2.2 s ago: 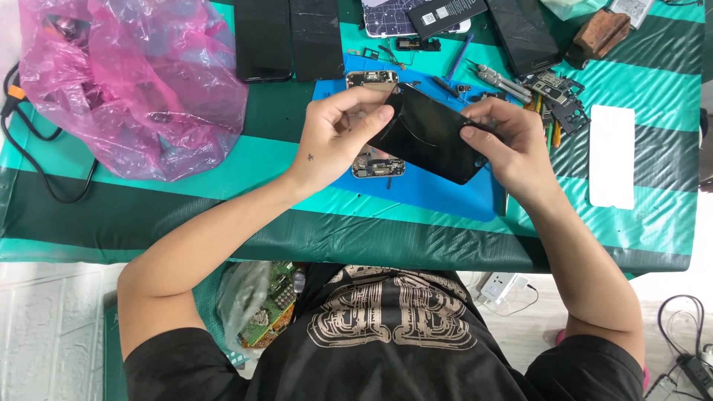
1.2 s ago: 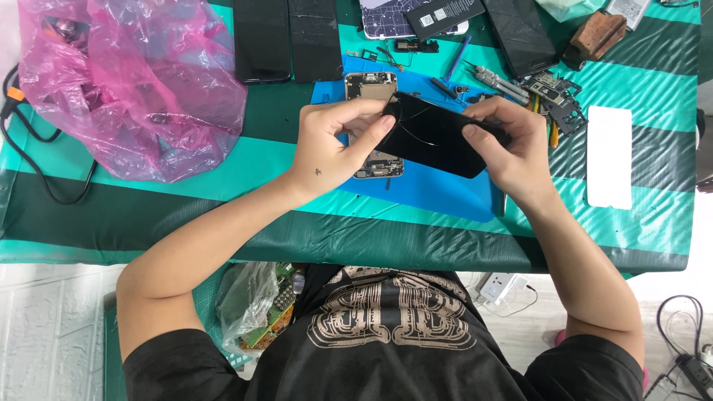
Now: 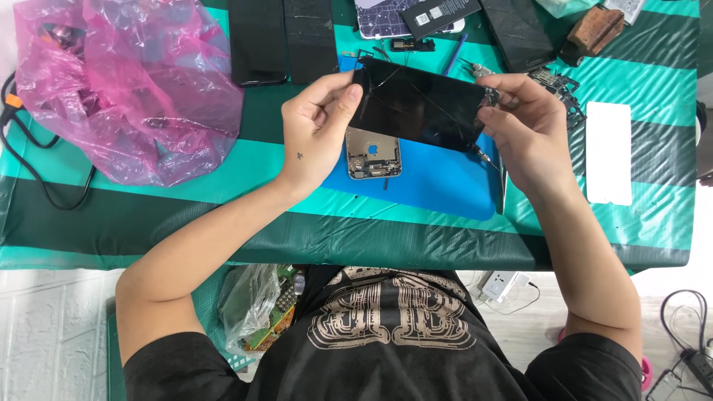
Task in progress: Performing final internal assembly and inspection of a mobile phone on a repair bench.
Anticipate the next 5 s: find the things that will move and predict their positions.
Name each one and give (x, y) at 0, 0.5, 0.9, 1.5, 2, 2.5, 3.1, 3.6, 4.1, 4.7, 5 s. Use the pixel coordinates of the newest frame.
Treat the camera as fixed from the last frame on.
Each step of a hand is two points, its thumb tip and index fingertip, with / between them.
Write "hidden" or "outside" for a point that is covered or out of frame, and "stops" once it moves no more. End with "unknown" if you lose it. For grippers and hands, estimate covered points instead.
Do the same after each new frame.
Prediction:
cracked black phone screen assembly: (419, 105) (418, 105) (418, 104) (418, 104) (418, 104) (413, 103) (412, 103) (415, 106) (419, 105) (444, 140) (445, 137)
left hand: (357, 94)/(358, 75) (355, 94)/(357, 80) (352, 91)/(357, 78) (354, 93)/(356, 77) (352, 96)/(355, 77) (376, 107)/(363, 79) (375, 109)/(357, 80) (379, 115)/(357, 90) (378, 115)/(357, 91) (391, 190)/(395, 192) (390, 195)/(397, 194)
right hand: (481, 108)/(479, 83) (486, 109)/(483, 69) (491, 106)/(491, 63) (489, 103)/(495, 65) (487, 105)/(500, 61) (486, 108)/(497, 61) (478, 109)/(504, 66) (480, 109)/(506, 70) (486, 104)/(513, 84) (504, 99)/(519, 94) (507, 114)/(513, 95)

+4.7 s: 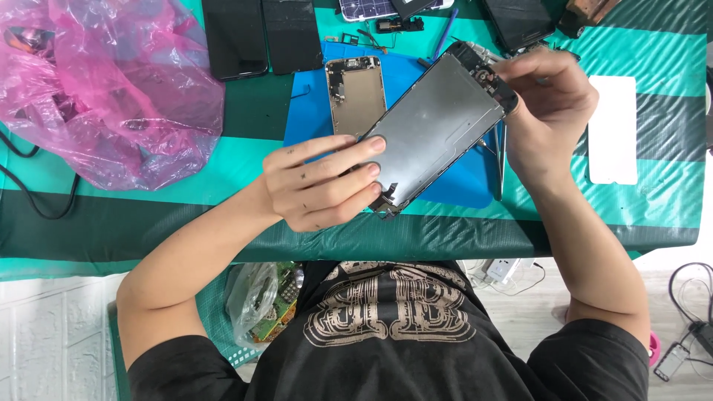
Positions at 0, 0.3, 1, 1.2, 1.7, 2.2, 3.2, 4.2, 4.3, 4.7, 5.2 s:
cracked black phone screen assembly: (430, 128) (431, 124) (428, 124) (424, 118) stops
left hand: (374, 186)/(378, 187) (373, 191)/(380, 190) (376, 184)/(381, 176) (376, 170)/(378, 168) (372, 178)/(373, 171) (372, 170)/(366, 170) (377, 169)/(371, 169) stops
right hand: (495, 78)/(511, 72) (499, 95)/(505, 73) (509, 95)/(513, 83) (505, 93)/(509, 80) (487, 93)/(491, 86) (500, 92)/(485, 77) (484, 94)/(482, 91) stops

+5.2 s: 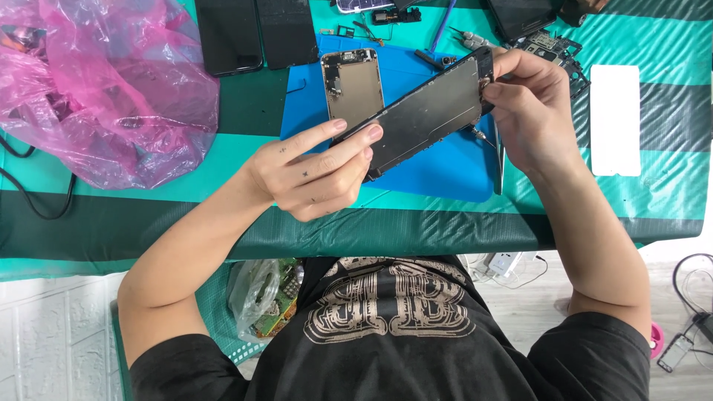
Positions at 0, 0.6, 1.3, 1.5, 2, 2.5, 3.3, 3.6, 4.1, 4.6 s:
cracked black phone screen assembly: (419, 114) (419, 115) (417, 111) (418, 111) (419, 111) (419, 111) (429, 97) (433, 92) (444, 88) (445, 86)
left hand: (372, 161)/(367, 163) (372, 163)/(369, 163) (371, 160)/(368, 161) (373, 159)/(367, 162) (372, 162)/(369, 162) (369, 164)/(368, 162) (343, 99)/(367, 76) (345, 100)/(361, 83) (361, 114)/(369, 83) (360, 116)/(368, 86)
right hand: (487, 88)/(483, 82) (487, 89)/(482, 85) (484, 83)/(480, 76) (484, 82)/(480, 78) (487, 84)/(482, 79) (486, 85)/(481, 80) (494, 73)/(500, 73) (502, 69)/(508, 74) (496, 78)/(505, 91) (498, 74)/(509, 84)

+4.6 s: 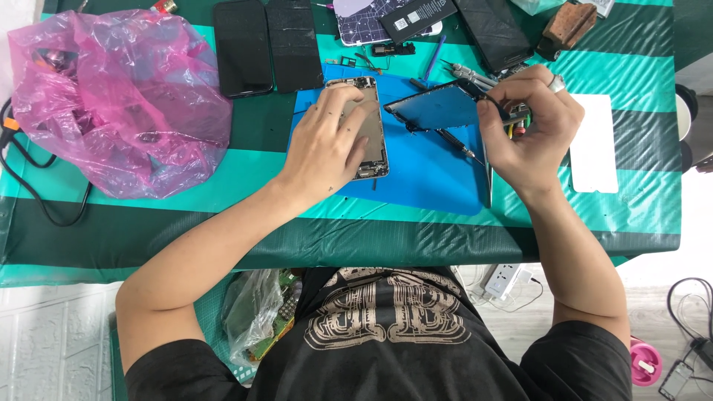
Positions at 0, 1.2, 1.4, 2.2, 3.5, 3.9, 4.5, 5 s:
cracked black phone screen assembly: (438, 107) (433, 118) (419, 142) (402, 131) (422, 102) stops
left hand: (363, 133)/(370, 107) (373, 131)/(407, 147) (373, 128)/(403, 142) (376, 133)/(376, 154) (397, 167)/(394, 135) (395, 159)/(390, 136) (393, 159)/(388, 138) (389, 162)/(388, 140)
right hand: (484, 97)/(493, 105) (467, 119)/(468, 122) (452, 154)/(450, 153) (429, 180)/(430, 180) (435, 120)/(441, 112) (432, 120)/(438, 113) (432, 124)/(438, 116) (433, 126)/(439, 117)

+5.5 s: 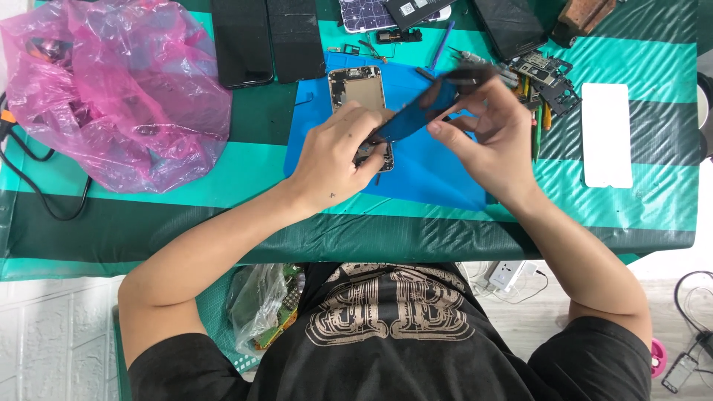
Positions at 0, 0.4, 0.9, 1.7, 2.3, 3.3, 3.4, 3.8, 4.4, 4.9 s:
cracked black phone screen assembly: (426, 107) (431, 104) (433, 104) (445, 132) (443, 125) (431, 85) (441, 91) (451, 115) (457, 134) (455, 123)
left hand: (384, 143)/(389, 123) (381, 137)/(385, 114) (373, 140)/(376, 114) (375, 144)/(396, 150) (363, 143)/(397, 149) (393, 155)/(397, 131) (399, 167)/(406, 137) (408, 191)/(417, 158) (413, 201)/(431, 164) (404, 183)/(421, 153)
right hand: (430, 125)/(453, 107) (438, 105)/(453, 89) (442, 108)/(437, 75) (431, 178)/(459, 86) (456, 157)/(457, 94) (492, 82)/(451, 69) (493, 80)/(451, 55) (507, 111)/(417, 84) (502, 149)/(424, 88) (489, 135)/(450, 56)

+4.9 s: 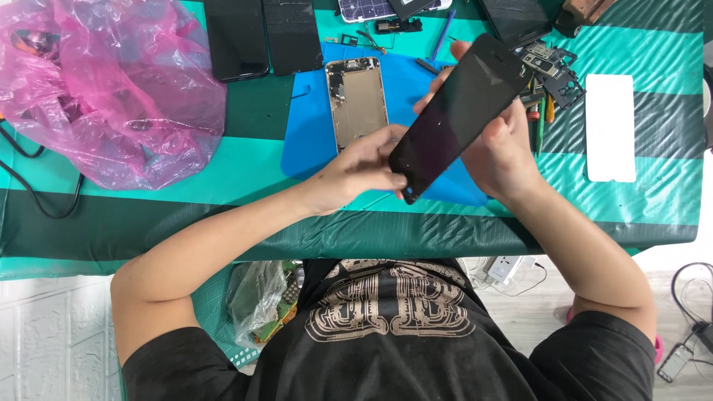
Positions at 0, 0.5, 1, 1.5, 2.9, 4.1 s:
cracked black phone screen assembly: (458, 117) (445, 114) (447, 116) (434, 102) stops
left hand: (405, 179)/(422, 148) (408, 194)/(423, 140) (405, 194)/(416, 136) (398, 173)/(415, 130) (406, 176)/(391, 110) (405, 180)/(404, 117)
right hand: (495, 130)/(453, 46) (471, 130)/(450, 61) (477, 125)/(450, 64) (480, 93)/(488, 74) (486, 113)/(470, 109) (465, 125)/(471, 121)

